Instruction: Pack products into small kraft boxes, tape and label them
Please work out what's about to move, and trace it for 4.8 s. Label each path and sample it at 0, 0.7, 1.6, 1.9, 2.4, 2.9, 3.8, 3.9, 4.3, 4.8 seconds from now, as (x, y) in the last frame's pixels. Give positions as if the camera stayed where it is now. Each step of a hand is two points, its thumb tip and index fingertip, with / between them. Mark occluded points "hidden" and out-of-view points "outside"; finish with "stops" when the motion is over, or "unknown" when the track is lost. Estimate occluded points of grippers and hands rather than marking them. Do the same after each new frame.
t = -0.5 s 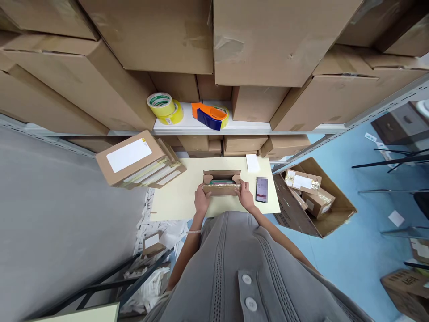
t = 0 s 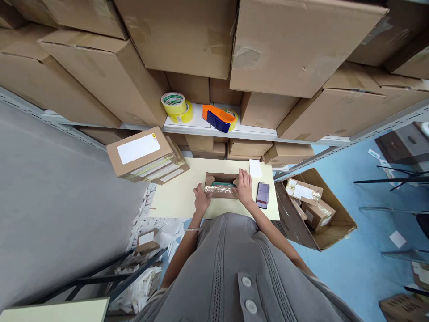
orange and blue tape dispenser: (220, 118) (220, 118) (217, 117) (212, 125) (238, 179) (237, 184) (234, 187) (233, 188) (224, 184) (219, 186)
left hand: (209, 194)/(202, 185) (218, 191)/(214, 176) (222, 202)/(225, 184) (221, 201)/(225, 184) (221, 200)/(224, 184) (229, 198)/(231, 188) (225, 189)/(225, 185) (224, 189)/(223, 185) (203, 184)/(202, 183) (203, 188)/(203, 185)
right hand: (233, 186)/(240, 170) (226, 200)/(225, 185) (216, 120)/(218, 116) (213, 131)/(218, 131) (243, 169)/(249, 179) (247, 175)/(253, 184) (243, 176)/(249, 186) (241, 177)/(247, 188) (232, 176)/(234, 187) (226, 177)/(229, 188)

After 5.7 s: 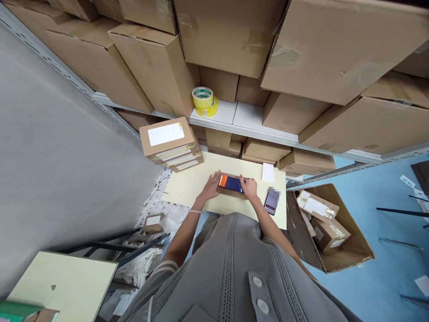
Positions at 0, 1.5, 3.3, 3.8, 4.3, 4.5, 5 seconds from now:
orange and blue tape dispenser: (231, 183) (277, 192) (248, 204) (248, 203) (262, 218) (254, 210) (253, 203)
left hand: (220, 192)/(223, 174) (226, 193)/(227, 173) (225, 190)/(229, 176) (234, 204)/(245, 187) (238, 198)/(247, 181) (246, 192)/(249, 174) (250, 190)/(250, 172)
right hand: (240, 175)/(241, 187) (285, 185)/(289, 193) (254, 196)/(250, 200) (249, 204)/(251, 195) (266, 219)/(264, 209) (259, 215)/(257, 203) (258, 204)/(255, 194)

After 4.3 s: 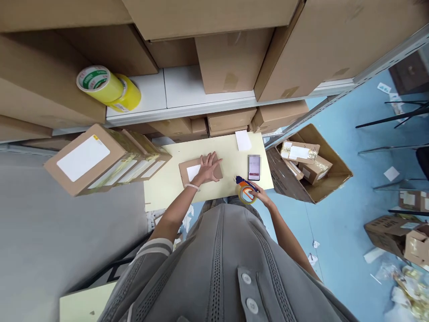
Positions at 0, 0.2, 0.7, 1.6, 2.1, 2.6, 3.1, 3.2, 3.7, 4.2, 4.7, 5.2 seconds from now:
small kraft box: (200, 171) (204, 165) (204, 165) (204, 164) (205, 163) (203, 166) (203, 166) (203, 166) (204, 166) (203, 166) (207, 172) (216, 188)
orange and blue tape dispenser: (247, 190) (237, 185) (235, 180) (233, 184) (227, 168) (213, 134) (172, 91) (171, 89) (175, 91) stops
left hand: (218, 182)/(221, 160) (223, 172)/(221, 152) (226, 170)/(222, 150) (226, 169)/(222, 150) (226, 170)/(222, 150) (198, 173)/(178, 164) (194, 178)/(186, 177) (194, 178)/(186, 176) (196, 180)/(191, 177) (196, 179)/(195, 177) (202, 189)/(194, 180) (207, 209)/(200, 188)
right hand: (249, 191)/(246, 181) (242, 191)/(238, 178) (238, 180)/(233, 171) (236, 182)/(232, 183) unknown

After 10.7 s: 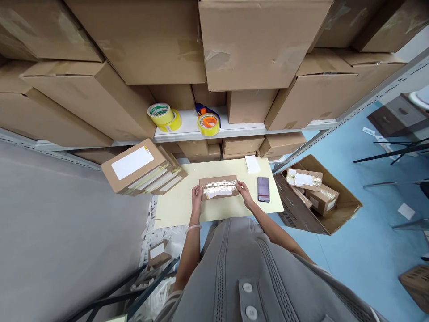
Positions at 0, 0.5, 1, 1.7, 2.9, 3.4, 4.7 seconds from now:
folded strip of white labels: (252, 164) (252, 164) (252, 164) (251, 163) (260, 164) (266, 176) (267, 175)
left hand: (201, 188)/(200, 187) (203, 186)/(201, 185) (230, 173)/(228, 163) (254, 171)/(253, 166) (264, 180)/(264, 180) (264, 182)/(264, 175) (267, 185)/(269, 182)
right hand: (237, 184)/(235, 183) (237, 182)/(235, 183) (251, 193)/(248, 195) (264, 202)/(259, 206) (264, 170)/(262, 173) (273, 185)/(268, 184) (275, 183)/(269, 183)

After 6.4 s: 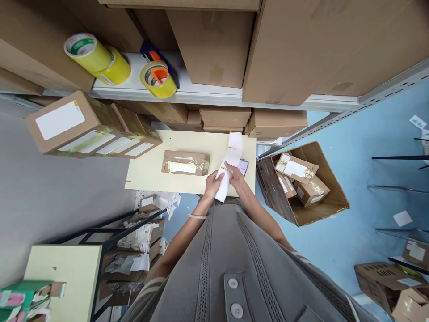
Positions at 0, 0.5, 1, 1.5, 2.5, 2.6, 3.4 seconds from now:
folded strip of white labels: (231, 163) (207, 169) (110, 207) outside (132, 189) (134, 201) (134, 201)
single white label: hidden hidden hidden (192, 183) (176, 177) (175, 178) (145, 189)
left hand: (225, 174)/(225, 175) (220, 169)/(220, 171) (200, 174)/(203, 172) (195, 175)/(198, 178) (168, 163)/(175, 169) (166, 164)/(173, 169) (136, 171)/(151, 173)
right hand: (224, 163)/(227, 162) (219, 160)/(221, 161) (227, 158)/(234, 150) (196, 167)/(197, 169) (211, 157)/(210, 161) (210, 160)/(209, 162) (153, 177)/(160, 178)

